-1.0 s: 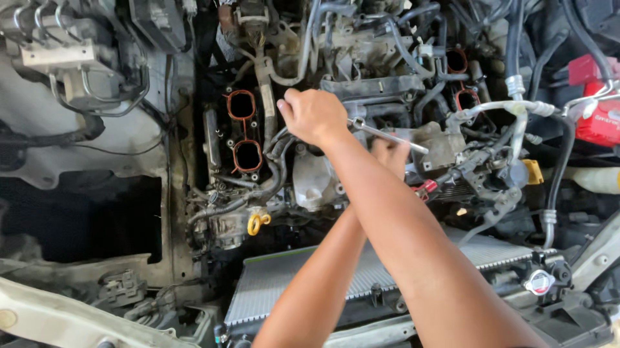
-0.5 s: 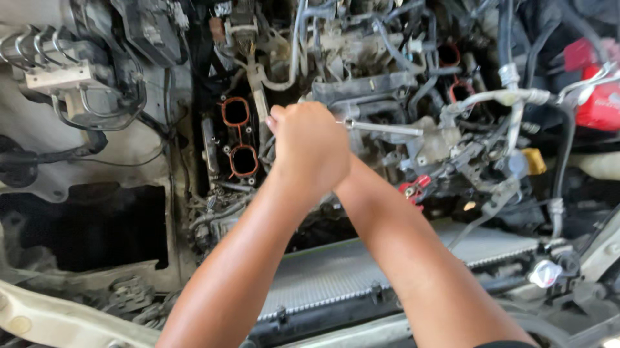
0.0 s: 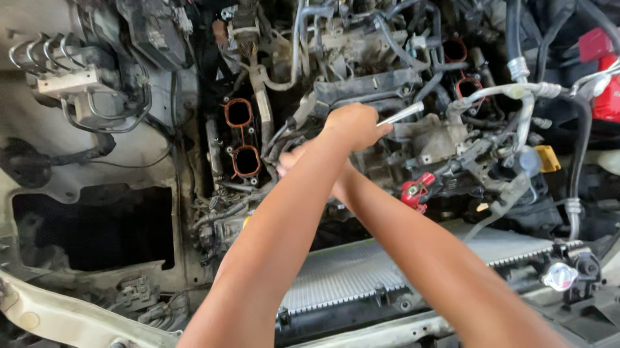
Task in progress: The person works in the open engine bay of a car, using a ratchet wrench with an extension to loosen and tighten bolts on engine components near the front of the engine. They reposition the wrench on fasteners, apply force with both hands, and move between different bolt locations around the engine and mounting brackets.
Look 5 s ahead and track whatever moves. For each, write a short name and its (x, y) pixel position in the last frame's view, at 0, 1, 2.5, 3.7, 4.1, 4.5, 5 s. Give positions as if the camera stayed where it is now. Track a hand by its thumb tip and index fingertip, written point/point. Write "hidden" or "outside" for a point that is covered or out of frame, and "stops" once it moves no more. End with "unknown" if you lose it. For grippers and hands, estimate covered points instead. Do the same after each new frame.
chrome T-handle socket wrench: (374, 127) hidden (345, 119) (368, 104) (360, 120) (358, 118) (356, 114)
left hand: (387, 126)/(369, 127) (337, 83)/(322, 66) (351, 165)/(345, 168) (383, 155)/(383, 157) (400, 181)/(394, 188) (339, 146)/(334, 133) (347, 152)/(348, 152)
right hand: (285, 178)/(292, 169) (353, 106)/(349, 115) (332, 119)/(344, 114) (362, 110)/(380, 87) (358, 123)/(365, 116) (364, 119)/(368, 113) (349, 114)/(374, 111)

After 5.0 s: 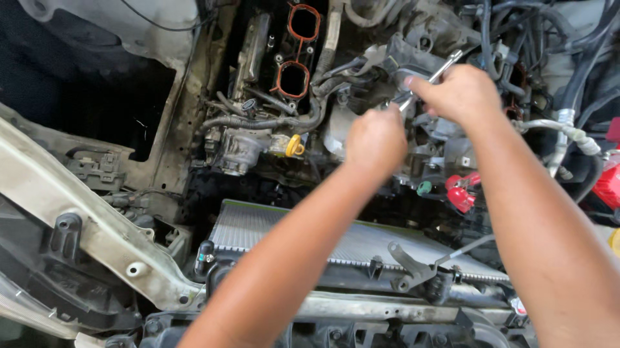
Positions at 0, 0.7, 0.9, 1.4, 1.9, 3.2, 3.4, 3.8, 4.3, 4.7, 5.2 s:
chrome T-handle socket wrench: (421, 88) (430, 92) (434, 91) (438, 104) (428, 94) (431, 89) (448, 88) (404, 103) (379, 93) (369, 90) (357, 87)
left hand: (397, 121)/(394, 123) (370, 232)/(356, 220) (366, 233)/(353, 224) (367, 236)/(354, 228) (370, 238)/(358, 228) (370, 239)/(357, 230) (371, 239)/(358, 230) (370, 239)/(356, 229) (372, 242)/(363, 232) (373, 47)/(380, 26) (332, 58)/(327, 59)
right hand: (413, 85)/(432, 96) (421, 107)/(407, 105) (424, 106)/(415, 97) (420, 98)/(430, 94) (415, 109)/(411, 101) (431, 109)/(402, 104) (432, 101)/(420, 95) (380, 94)/(379, 99) (364, 83)/(374, 76) (348, 74)/(361, 53) (387, 99)/(393, 113)

